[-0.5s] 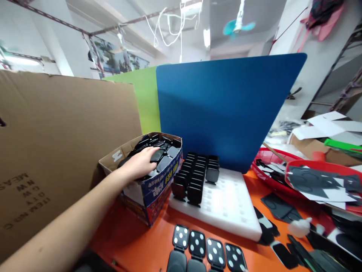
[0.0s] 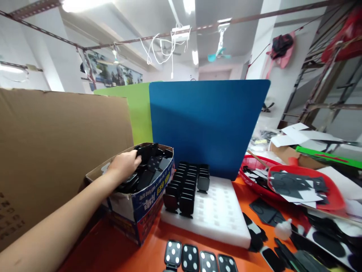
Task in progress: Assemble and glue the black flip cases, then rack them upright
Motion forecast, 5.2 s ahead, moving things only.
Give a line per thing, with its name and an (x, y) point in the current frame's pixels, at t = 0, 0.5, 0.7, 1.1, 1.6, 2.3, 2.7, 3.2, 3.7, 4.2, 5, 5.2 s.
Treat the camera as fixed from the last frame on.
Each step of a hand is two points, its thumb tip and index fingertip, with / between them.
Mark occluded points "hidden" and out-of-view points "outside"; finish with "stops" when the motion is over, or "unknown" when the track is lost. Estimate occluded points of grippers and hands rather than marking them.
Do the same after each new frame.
black flip case: (144, 154) outside outside outside outside outside outside outside outside outside outside outside
black flip case: hidden outside outside outside outside outside outside (234, 267) (234, 223) stops
left hand: (141, 157)/(139, 160) outside outside/(213, 270) outside outside outside outside outside/(201, 270) outside outside outside outside

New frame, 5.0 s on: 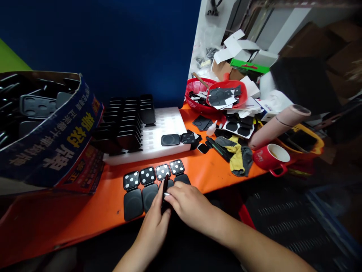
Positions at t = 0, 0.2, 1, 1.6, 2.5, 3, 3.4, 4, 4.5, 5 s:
black flip case: (165, 195) (166, 197) (167, 202) (172, 211) (164, 215) (165, 214) (151, 207) (159, 227) (159, 216) (192, 178)
small silver metal rod: (168, 195) (174, 200) (208, 228) (207, 225) hidden hidden (173, 213) (182, 223) (188, 207) (206, 173)
left hand: (171, 208)/(165, 183) (168, 210)/(165, 184) (174, 217)/(162, 186) (169, 230)/(173, 194) (161, 221)/(171, 200) (159, 223)/(171, 201) (158, 206)/(160, 200) (160, 234)/(174, 216) (169, 214)/(174, 202) (198, 197)/(195, 175)
right hand: (168, 196)/(169, 201) (168, 196)/(170, 202) (170, 190)/(169, 197) (175, 193)/(181, 201) (169, 199)/(176, 211) (169, 198)/(174, 207) (166, 201)/(165, 213) (174, 209)/(175, 220) (183, 200)/(186, 210) (200, 173)/(207, 179)

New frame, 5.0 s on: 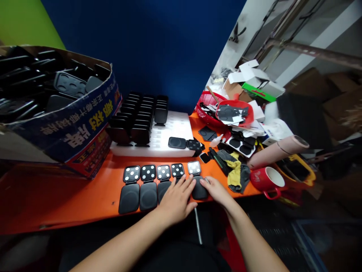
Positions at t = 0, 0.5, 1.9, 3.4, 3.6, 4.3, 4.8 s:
black flip case: (184, 144) (184, 144) (174, 197) (170, 198) (170, 196) (171, 198) (174, 208)
small silver metal rod: (206, 181) hidden hidden (174, 200) (175, 197) (175, 201) (174, 201)
left hand: (195, 203)/(196, 181) (194, 208)/(198, 187) (169, 211)/(174, 184) (171, 206)/(172, 183) (171, 207)/(171, 183) (176, 209)/(173, 185) (172, 221)/(177, 190)
right hand: (200, 180)/(205, 188) (199, 145)/(202, 153) (170, 199)/(176, 197) (171, 202)/(174, 206) (171, 200)/(175, 204) (173, 198)/(174, 203) (183, 194)/(183, 202)

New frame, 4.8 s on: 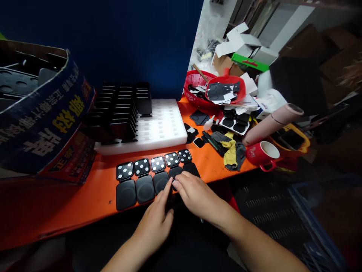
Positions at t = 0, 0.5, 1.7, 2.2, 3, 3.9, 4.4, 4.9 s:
black flip case: (170, 196) (158, 189) (143, 193) (161, 203) (204, 165) (199, 163) stops
small silver metal rod: (166, 191) (162, 192) (163, 202) (190, 182) (215, 163) (210, 164) hidden hidden
left hand: (169, 209)/(170, 180) (164, 189)/(165, 180) (150, 191)/(151, 189) (158, 217)/(171, 201) (204, 188)/(205, 167) (203, 193)/(203, 169) outside unknown
right hand: (175, 183)/(177, 190) (163, 185)/(161, 191) (157, 193)/(156, 204) (170, 188)/(171, 199) (208, 162)/(214, 168) (205, 163)/(201, 170) unknown

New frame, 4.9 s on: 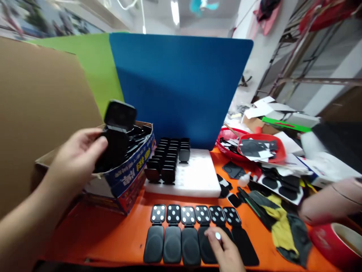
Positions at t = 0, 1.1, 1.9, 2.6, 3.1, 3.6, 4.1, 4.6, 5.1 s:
black flip case: (117, 134) (185, 242) (187, 249) (187, 248) (188, 245) (188, 242) (193, 261) (186, 246) outside
small silver metal rod: hidden (193, 235) (191, 239) (193, 245) (189, 251) (191, 253) (197, 244) (195, 241) (196, 254)
left hand: (114, 146)/(114, 141) (188, 256)/(189, 234) (186, 268)/(186, 232) (188, 270)/(189, 237) (190, 266)/(188, 230) (195, 269)/(192, 232) outside/(192, 238) (189, 251)/(190, 237) outside/(195, 258)

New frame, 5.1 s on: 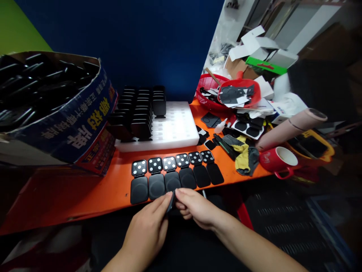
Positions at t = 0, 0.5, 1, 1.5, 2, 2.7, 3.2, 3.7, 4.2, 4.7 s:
black flip case: (171, 202) (168, 208) (160, 201) (167, 214) (183, 202) (130, 189) (123, 182) (120, 186) stops
small silver metal rod: (175, 190) (177, 199) (178, 208) (181, 216) (209, 202) (224, 192) stops
left hand: (162, 214)/(174, 192) (162, 217)/(172, 197) (164, 200)/(165, 197) (167, 218)/(174, 205) (183, 205)/(185, 198) (128, 176)/(121, 166) (121, 168)/(119, 158) (158, 184)/(155, 168) (164, 187)/(160, 168) (196, 195)/(201, 179)
right hand: (173, 189)/(177, 200) (171, 193)/(173, 206) (175, 197)/(170, 210) (174, 207)/(177, 213) (207, 198)/(206, 207) (227, 186)/(227, 189) (207, 179)/(206, 183) (200, 175)/(197, 175) (232, 123)/(222, 126) (220, 124)/(220, 126)

